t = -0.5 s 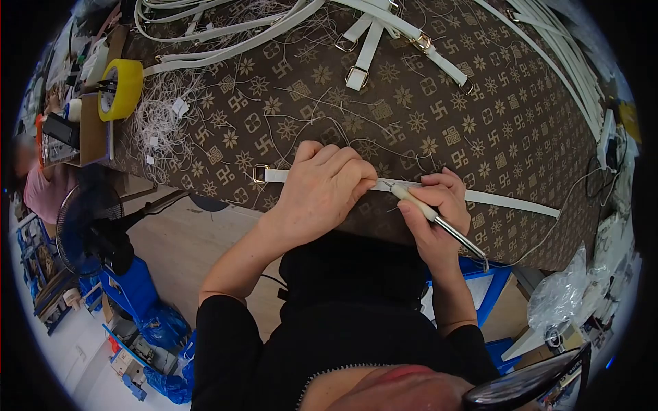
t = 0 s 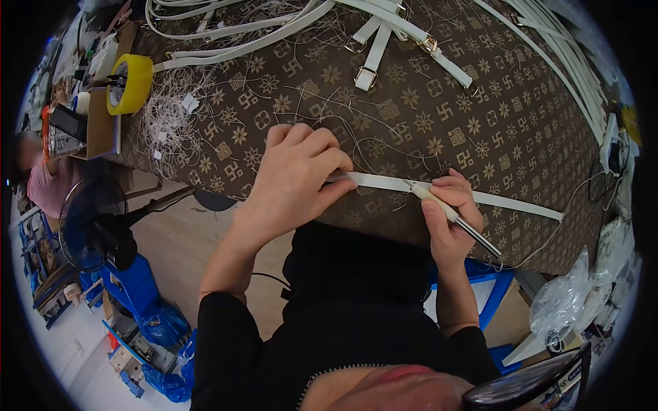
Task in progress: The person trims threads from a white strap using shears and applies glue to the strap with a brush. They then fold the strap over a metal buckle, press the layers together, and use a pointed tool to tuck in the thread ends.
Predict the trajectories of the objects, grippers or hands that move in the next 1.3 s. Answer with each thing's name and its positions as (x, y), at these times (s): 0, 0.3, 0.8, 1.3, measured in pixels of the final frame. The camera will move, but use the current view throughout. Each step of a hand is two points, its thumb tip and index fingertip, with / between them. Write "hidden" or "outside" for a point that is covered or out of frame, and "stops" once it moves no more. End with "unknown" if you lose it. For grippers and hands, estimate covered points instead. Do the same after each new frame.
pointed tool with cream and metal handle: (453, 217) (467, 216) stops
left hand: (344, 186)/(347, 167) (352, 191)/(350, 179) (353, 189)/(356, 185) (357, 180)/(359, 174)
right hand: (420, 202)/(430, 192) (435, 202)/(443, 191) stops

